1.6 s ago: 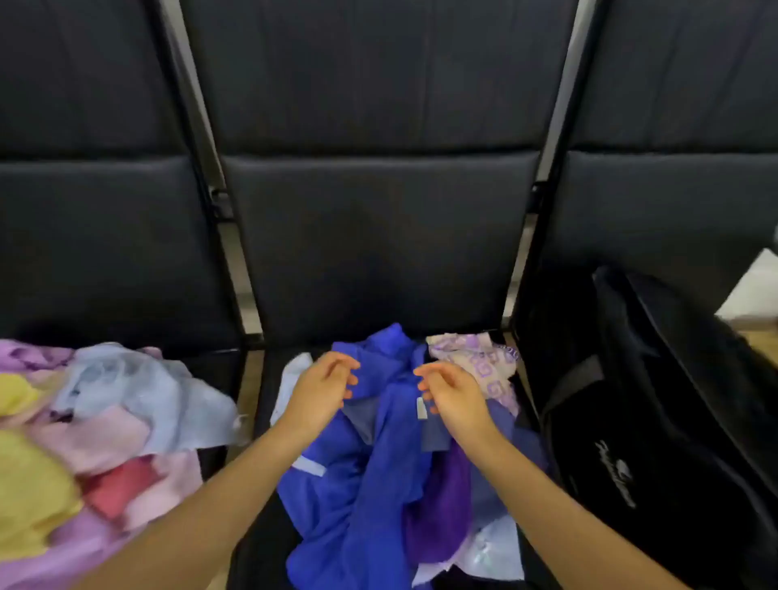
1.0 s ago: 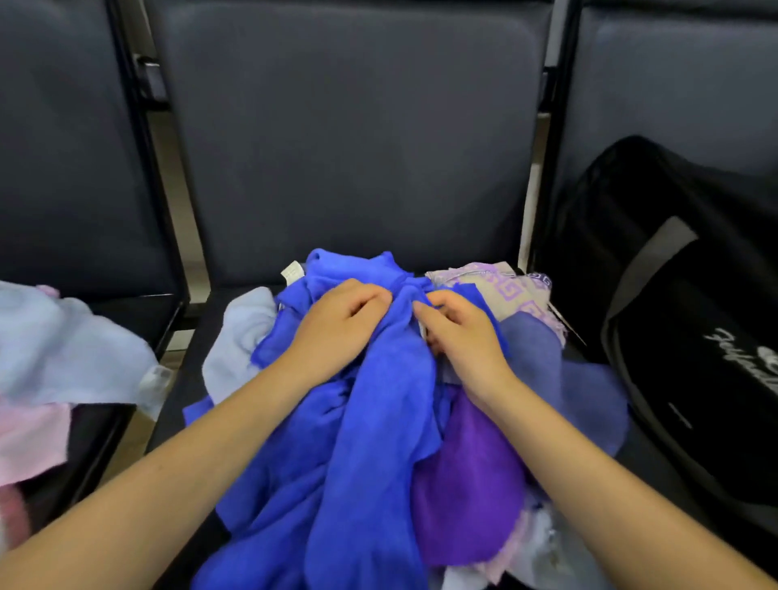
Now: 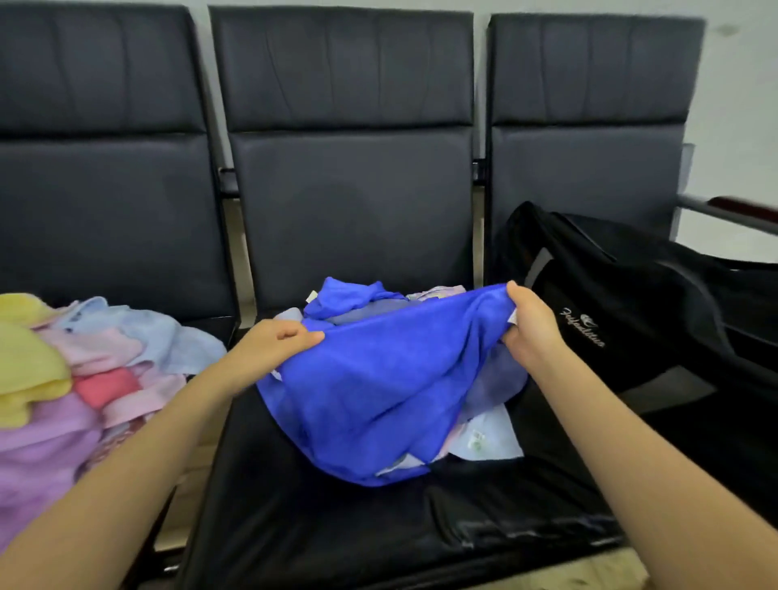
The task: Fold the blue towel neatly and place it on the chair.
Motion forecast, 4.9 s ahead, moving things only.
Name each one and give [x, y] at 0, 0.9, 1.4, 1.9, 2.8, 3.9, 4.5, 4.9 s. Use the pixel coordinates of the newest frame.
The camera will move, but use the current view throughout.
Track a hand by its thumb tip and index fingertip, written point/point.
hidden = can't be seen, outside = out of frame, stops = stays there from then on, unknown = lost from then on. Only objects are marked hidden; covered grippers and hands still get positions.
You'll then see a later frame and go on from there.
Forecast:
blue towel: [383, 377] [364, 415] [361, 419] [368, 407] [367, 417] [371, 432] [364, 414] [366, 401]
left hand: [325, 333]/[288, 353] [265, 276]/[278, 290] [263, 320]/[280, 323] [275, 328]/[279, 322] [291, 429]/[285, 434] [290, 472]/[281, 403] [340, 486]/[344, 486] [349, 449]/[342, 447]
right hand: [503, 284]/[500, 293] [479, 261]/[472, 278] [461, 302]/[451, 303] [454, 318]/[459, 301] [449, 449]/[464, 438] [476, 417]/[483, 381] [399, 464]/[404, 468] [373, 461]/[386, 452]

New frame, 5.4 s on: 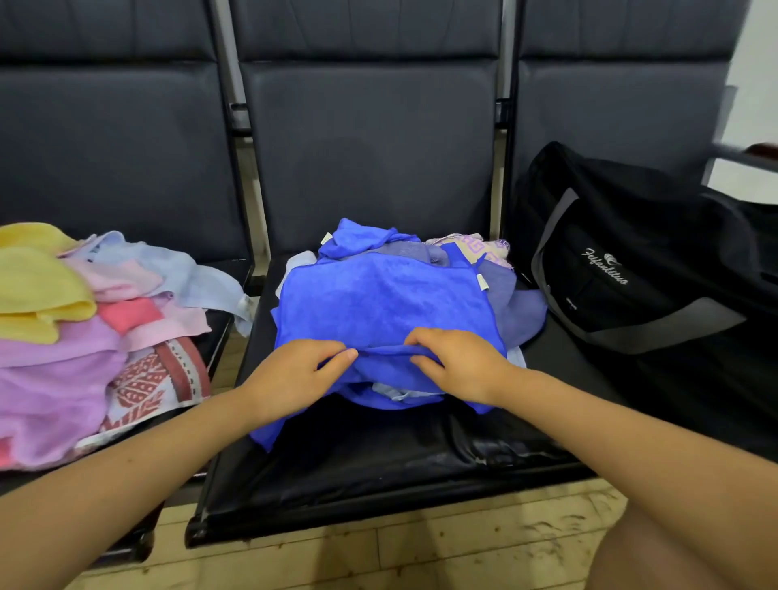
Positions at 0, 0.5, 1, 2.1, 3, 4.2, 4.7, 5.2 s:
blue towel: [387, 319] [383, 324] [386, 328] [394, 368] [399, 346] [402, 377] [390, 375] [366, 391]
left hand: [353, 349]/[321, 373] [334, 338]/[336, 359] [321, 350]/[313, 363] [292, 341]/[295, 356] [295, 317]/[279, 328] [283, 376]/[284, 331] [334, 389]/[336, 358] [333, 368]/[337, 376]
right hand: [413, 354]/[410, 352] [430, 342]/[430, 349] [458, 330]/[456, 338] [498, 308]/[501, 332] [476, 311]/[492, 304] [505, 367]/[509, 369] [453, 309]/[450, 313] [382, 354]/[374, 362]

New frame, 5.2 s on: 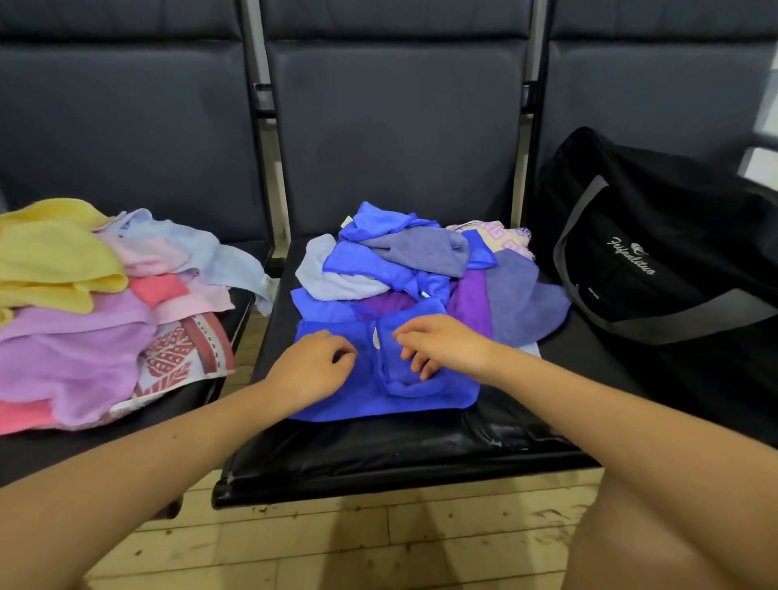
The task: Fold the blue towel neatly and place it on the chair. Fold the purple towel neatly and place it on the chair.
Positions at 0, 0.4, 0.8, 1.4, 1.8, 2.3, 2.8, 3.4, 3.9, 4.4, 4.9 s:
blue towel: [383, 371] [413, 361] [410, 356] [370, 356] [346, 350] [325, 367] [301, 251] [330, 141] [320, 169] [330, 193] [368, 202]
left hand: [351, 348]/[355, 356] [393, 351]/[369, 367] [380, 353]/[377, 349] [360, 334]/[364, 344] [319, 317]/[317, 327] [316, 340]/[307, 349] [301, 249]/[322, 251] [323, 202]/[324, 202] [314, 220]/[317, 223] [315, 237]/[301, 236] [361, 251]/[358, 261]
right hand: [400, 336]/[392, 343] [440, 346]/[460, 350] [433, 337]/[443, 340] [394, 323]/[386, 327] [368, 344]/[380, 357] [339, 347]/[343, 350] [359, 281]/[350, 283] [380, 201]/[376, 210] [373, 226]/[373, 231] [373, 223]/[385, 233] [450, 232]/[442, 237]

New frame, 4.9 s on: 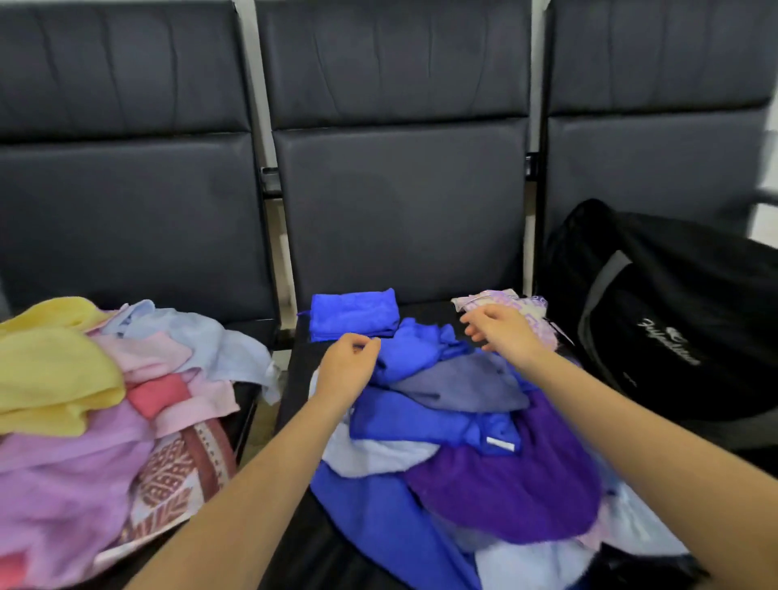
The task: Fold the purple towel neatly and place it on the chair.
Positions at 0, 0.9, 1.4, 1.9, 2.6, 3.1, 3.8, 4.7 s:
blue towel: [413, 347] [450, 320] [387, 373] [445, 303] [466, 488] [470, 473] [453, 417] [433, 447]
left hand: [374, 339]/[372, 349] [410, 266]/[429, 273] [326, 320]/[343, 322] [350, 204]/[379, 210] [413, 401]/[390, 387] [372, 350]/[371, 369] [314, 297]/[324, 299] [381, 451]/[352, 454]
right hand: [467, 315]/[460, 320] [495, 290]/[492, 262] [426, 372]/[452, 392] [499, 205]/[492, 226] [492, 375]/[500, 393] [492, 391]/[507, 400] [536, 276]/[530, 278] [484, 436]/[544, 445]

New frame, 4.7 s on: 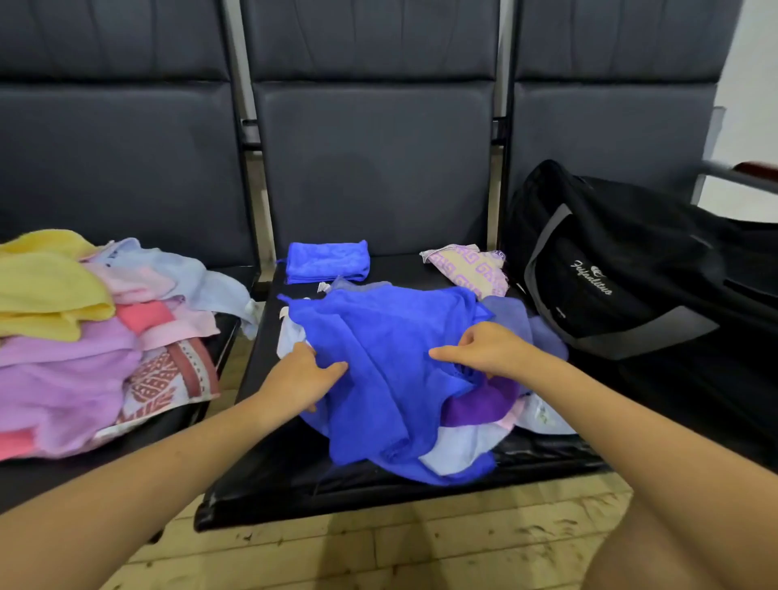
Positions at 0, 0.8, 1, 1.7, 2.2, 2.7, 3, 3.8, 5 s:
blue towel: [387, 359] [414, 330] [415, 359] [401, 368] [394, 353] [394, 333] [401, 334] [410, 386] [395, 341]
left hand: [343, 364]/[318, 367] [290, 334]/[308, 326] [300, 365]/[303, 381] [399, 479]/[395, 436] [371, 389]/[379, 397] [362, 332]/[338, 354] [308, 335]/[315, 331] [323, 408]/[324, 423] [299, 315]/[299, 317]
right hand: [431, 351]/[477, 353] [534, 283]/[531, 297] [532, 324]/[532, 333] [446, 450]/[440, 420] [442, 372]/[433, 379] [438, 322]/[435, 323] [521, 307]/[500, 306] [515, 366]/[510, 387] [483, 302]/[489, 308]

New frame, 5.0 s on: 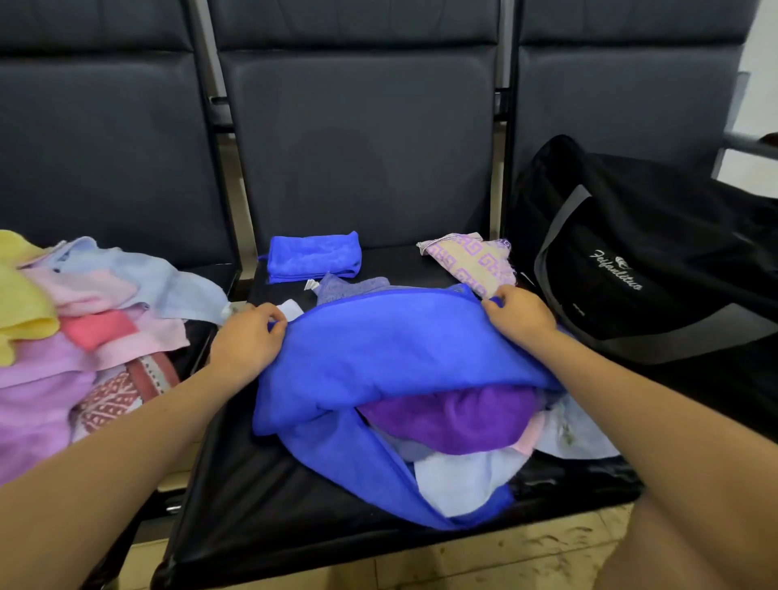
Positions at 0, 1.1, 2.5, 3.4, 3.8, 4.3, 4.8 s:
blue towel: [391, 347] [402, 346] [379, 346] [369, 352] [369, 349] [323, 347] [307, 356]
left hand: [280, 320]/[281, 322] [270, 359]/[268, 340] [343, 298]/[348, 310] [329, 303]/[362, 321] [343, 317]/[361, 320] [305, 308]/[312, 315] [278, 333]/[283, 350]
right hand: [489, 299]/[496, 304] [522, 313]/[523, 326] [412, 317]/[434, 333] [372, 301]/[366, 311] [375, 324]/[371, 315] [338, 332]/[365, 352] [309, 361]/[349, 356]

